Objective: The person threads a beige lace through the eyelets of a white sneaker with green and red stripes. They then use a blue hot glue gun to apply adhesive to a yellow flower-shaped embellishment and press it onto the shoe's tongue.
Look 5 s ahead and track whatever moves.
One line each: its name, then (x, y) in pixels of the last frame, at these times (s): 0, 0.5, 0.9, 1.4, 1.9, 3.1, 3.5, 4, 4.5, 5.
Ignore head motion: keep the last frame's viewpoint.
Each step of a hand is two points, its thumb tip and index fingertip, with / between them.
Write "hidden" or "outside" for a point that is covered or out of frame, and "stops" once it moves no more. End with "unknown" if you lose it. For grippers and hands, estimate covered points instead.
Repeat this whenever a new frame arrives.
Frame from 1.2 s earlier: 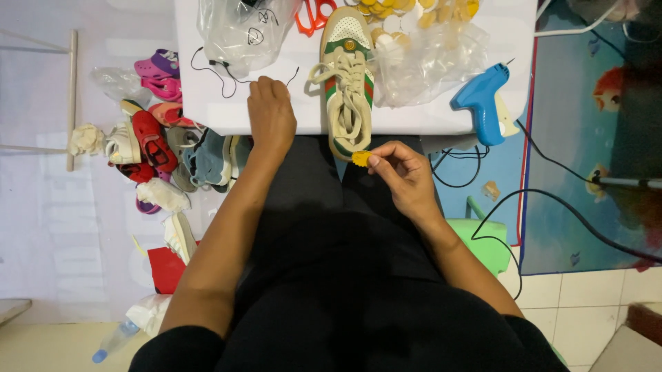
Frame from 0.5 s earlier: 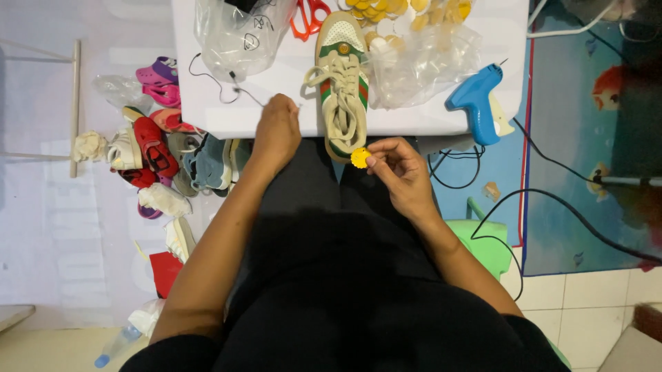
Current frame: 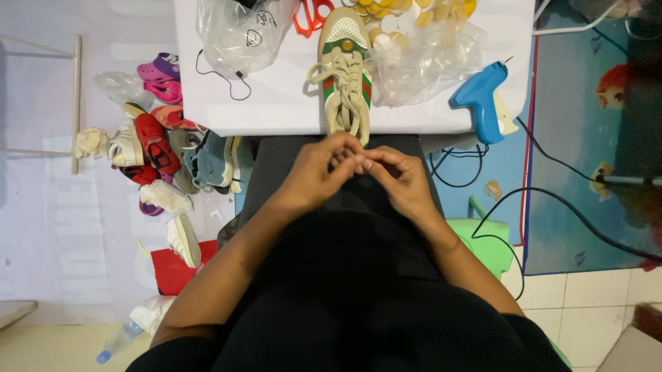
yellow flower-shaped tag: (362, 151) (363, 146) (364, 146) (364, 152) (360, 158) (347, 144) (351, 138) (361, 141) (375, 157) (382, 155)
thin black string: hidden hidden hidden hidden hidden (394, 151) (421, 153) (381, 158) hidden hidden
left hand: (361, 159)/(362, 153) (368, 170)/(369, 164) (364, 162)/(367, 156) (360, 162)/(358, 147) (353, 154)/(356, 154) (338, 137)/(340, 142) (340, 138)/(342, 139) (347, 140)/(349, 138) (366, 154)/(370, 150) (370, 153)/(376, 158)
right hand: (363, 160)/(356, 155) (378, 156)/(365, 153) (363, 165)/(360, 155) (366, 161)/(361, 158) (368, 163)/(363, 161) (421, 164)/(424, 149) (479, 152)/(474, 146) (398, 163)/(398, 166) (378, 160)/(380, 163) (380, 158)/(382, 162)

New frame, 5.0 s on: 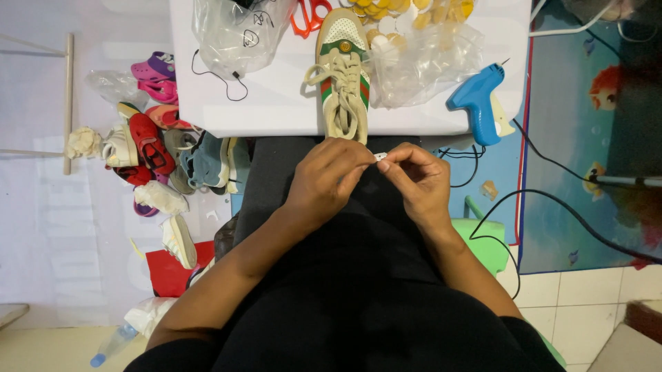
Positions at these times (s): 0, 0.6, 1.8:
yellow flower-shaped tag: (380, 157) (382, 160) (372, 170)

